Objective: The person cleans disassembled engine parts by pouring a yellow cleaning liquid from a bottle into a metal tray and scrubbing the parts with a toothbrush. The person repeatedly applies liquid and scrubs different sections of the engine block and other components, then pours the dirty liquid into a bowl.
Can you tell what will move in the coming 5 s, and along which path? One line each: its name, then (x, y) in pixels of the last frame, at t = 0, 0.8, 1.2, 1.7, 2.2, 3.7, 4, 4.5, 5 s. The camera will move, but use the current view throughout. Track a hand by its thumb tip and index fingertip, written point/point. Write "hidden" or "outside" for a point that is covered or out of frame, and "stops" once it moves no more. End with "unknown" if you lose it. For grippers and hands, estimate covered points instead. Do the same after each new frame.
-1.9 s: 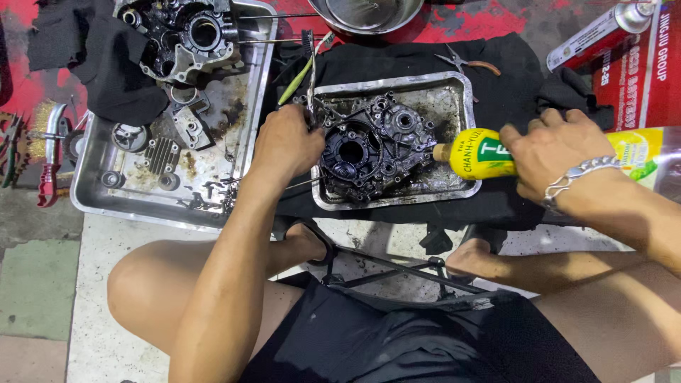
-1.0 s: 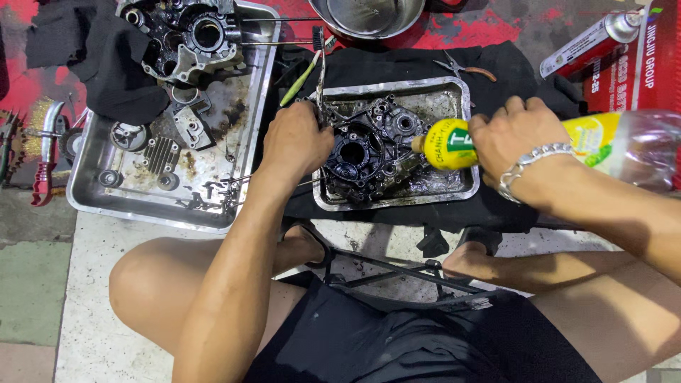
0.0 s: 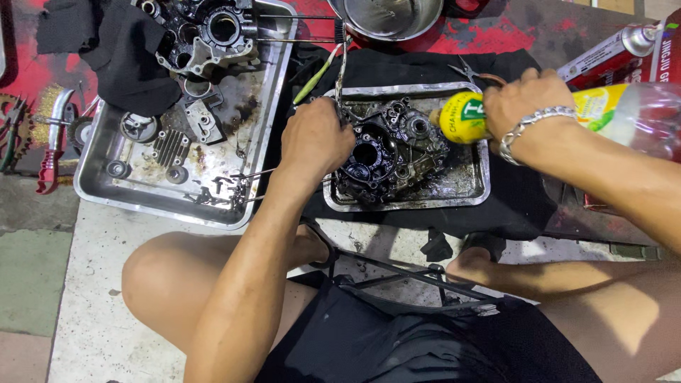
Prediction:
yellow-labelled plastic bottle: (577, 115) (523, 124) (520, 133) (529, 114) (519, 112) (481, 116) (504, 120) (510, 165) (553, 144)
grimy gray toothbrush: (342, 72) (337, 72) (337, 69) (340, 66) (340, 67) (338, 67) (340, 66) (341, 70) (346, 120)
oily black engine crankcase half: (387, 151) (387, 157) (379, 151) (384, 151) (379, 151) (371, 168) (375, 158) (391, 154) (396, 162)
left hand: (344, 127)/(328, 120) (343, 127)/(324, 119) (343, 124)/(328, 118) (344, 125)/(330, 118) (348, 124)/(330, 116) (347, 124)/(330, 115) (349, 124)/(333, 115) (344, 129)/(326, 117) (344, 160)/(333, 152)
right hand: (501, 132)/(509, 105) (455, 147)/(453, 115) (446, 159)/(450, 146) (456, 132)/(465, 122) (450, 137)/(461, 127) (412, 133)/(421, 125) (433, 137)/(438, 126) (491, 192)/(496, 138) (533, 159)/(562, 137)

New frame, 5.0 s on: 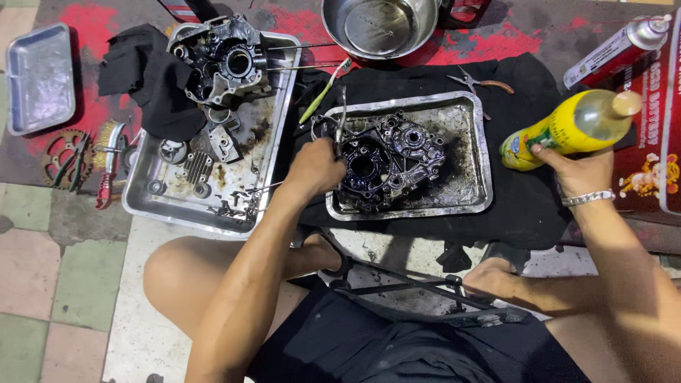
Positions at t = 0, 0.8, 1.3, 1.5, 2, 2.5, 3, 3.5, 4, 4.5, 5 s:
grimy gray toothbrush: (340, 128) (429, 171) (462, 145) (468, 139) (490, 133) (452, 159) (420, 155) (418, 156) (415, 158) (420, 163) (415, 161)
oily black engine crankcase half: (387, 162) (385, 159) (384, 161) (387, 160) (409, 152) (407, 153) stops
left hand: (340, 163)/(332, 157) (415, 216)/(419, 194) (336, 150)/(317, 150) (336, 150)/(322, 148) (362, 142)/(349, 131) (364, 147)/(342, 129) (361, 142)/(338, 128) (361, 145)/(339, 131) stops
right hand: (537, 149)/(568, 125) (421, 205)/(411, 205) (456, 166)/(449, 166) (457, 164)/(449, 166) (481, 162)/(473, 165) (468, 186)/(473, 176) (440, 179)/(436, 162) (451, 183)/(431, 164) (436, 176)/(425, 164) (440, 185)/(427, 172) (434, 186)/(425, 170)

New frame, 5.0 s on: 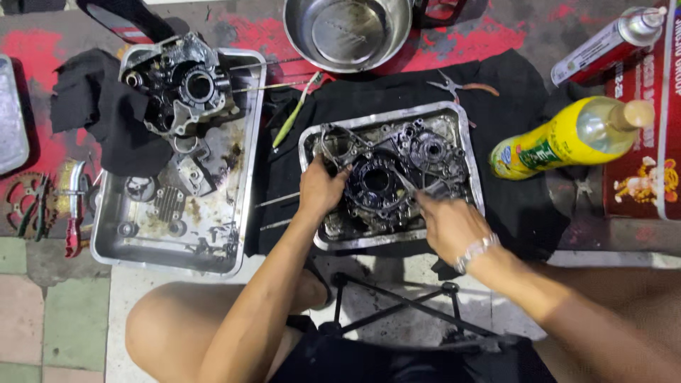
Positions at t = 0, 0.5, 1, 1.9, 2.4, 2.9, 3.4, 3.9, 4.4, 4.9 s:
grimy gray toothbrush: (408, 185) (400, 187) (384, 180) (378, 184) (401, 186) (413, 158) (390, 142) (413, 173) (410, 197) (359, 194)
left hand: (348, 168)/(326, 156) (347, 169)/(325, 155) (349, 170)/(327, 156) (349, 170)/(328, 158) (349, 169)/(327, 159) (352, 169)/(330, 161) (354, 170)/(330, 162) (356, 170)/(333, 164) (353, 173)/(329, 162) (363, 182)/(338, 168)
right hand: (431, 213)/(419, 193) (419, 223)/(412, 202) (406, 221)/(397, 197) (403, 223)/(394, 198) (427, 215)/(412, 196) (435, 166)/(424, 158) (409, 154)/(414, 147) (433, 188)/(429, 183) (419, 222)/(416, 206) (381, 234)/(393, 213)

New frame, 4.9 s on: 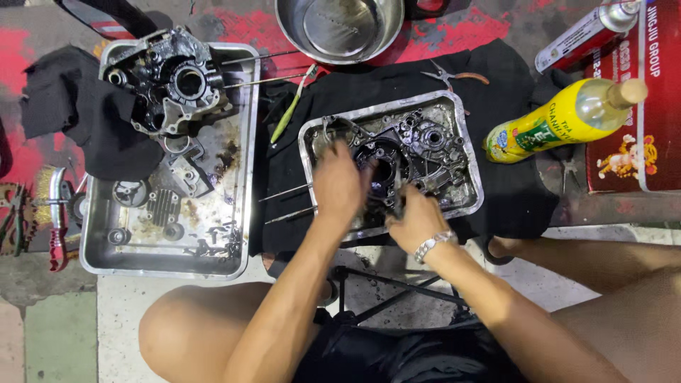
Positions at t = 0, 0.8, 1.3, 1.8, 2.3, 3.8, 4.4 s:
grimy gray toothbrush: (367, 181) (362, 169) (380, 176) (368, 177) (363, 179) (383, 178) (386, 174)
left hand: (370, 168)/(344, 156) (348, 179)/(354, 168) (363, 203)/(370, 179) (344, 201)/(356, 175) (337, 203)/(350, 173) (357, 197)/(374, 172) (362, 196)/(378, 171)
right hand: (390, 219)/(401, 198) (432, 229)/(414, 177) (436, 225)/(414, 177) (438, 222)/(414, 175) (437, 220)/(413, 175) (446, 214)/(430, 162) (448, 207)/(432, 162)

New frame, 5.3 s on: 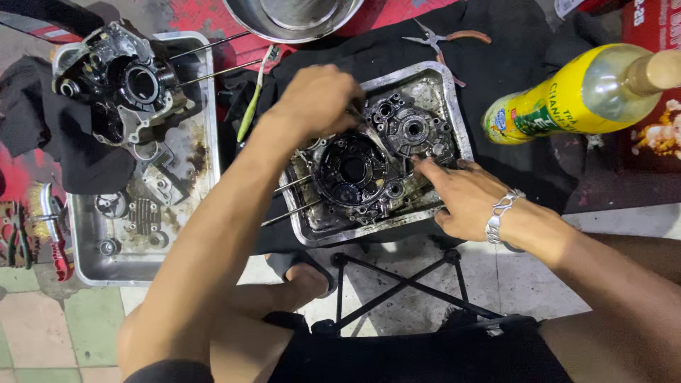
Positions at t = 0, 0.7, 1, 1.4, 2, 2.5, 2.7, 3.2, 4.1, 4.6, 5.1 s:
grimy gray toothbrush: (370, 133) (352, 140) (353, 169) (356, 155) (370, 144) (374, 147) (371, 141) (365, 142) (320, 151) (337, 152) (348, 152)
left hand: (349, 122)/(353, 104) (330, 141)/(327, 128) (332, 179)/(324, 168) (340, 164)/(330, 157) (353, 168)/(346, 164) (365, 173)/(358, 175) (364, 171)/(354, 169) (361, 173)/(348, 172) (326, 179)/(311, 178) (337, 181)/(323, 183) (344, 177)/(335, 180)

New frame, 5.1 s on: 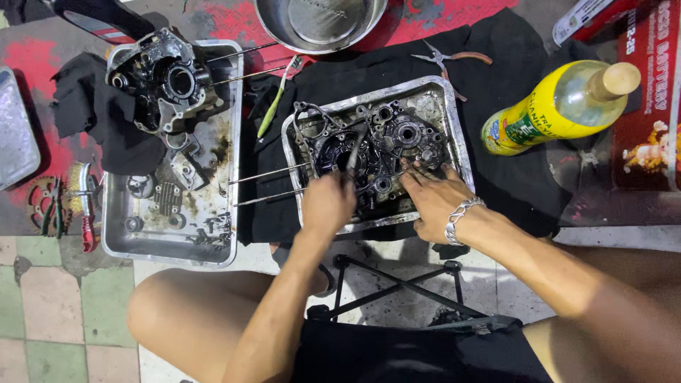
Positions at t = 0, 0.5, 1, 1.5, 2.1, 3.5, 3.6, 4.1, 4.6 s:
grimy gray toothbrush: (353, 157) (356, 159) (351, 172) (347, 182) (303, 185) (320, 170) (330, 171) (323, 171) (316, 178)
left hand: (348, 178)/(341, 181) (353, 180)/(346, 184) (343, 187)/(331, 189) (332, 201)/(320, 199) (290, 194)/(279, 182) (306, 172)/(294, 157) (311, 170)/(298, 157) (307, 168)/(294, 153) (298, 187)/(290, 193)

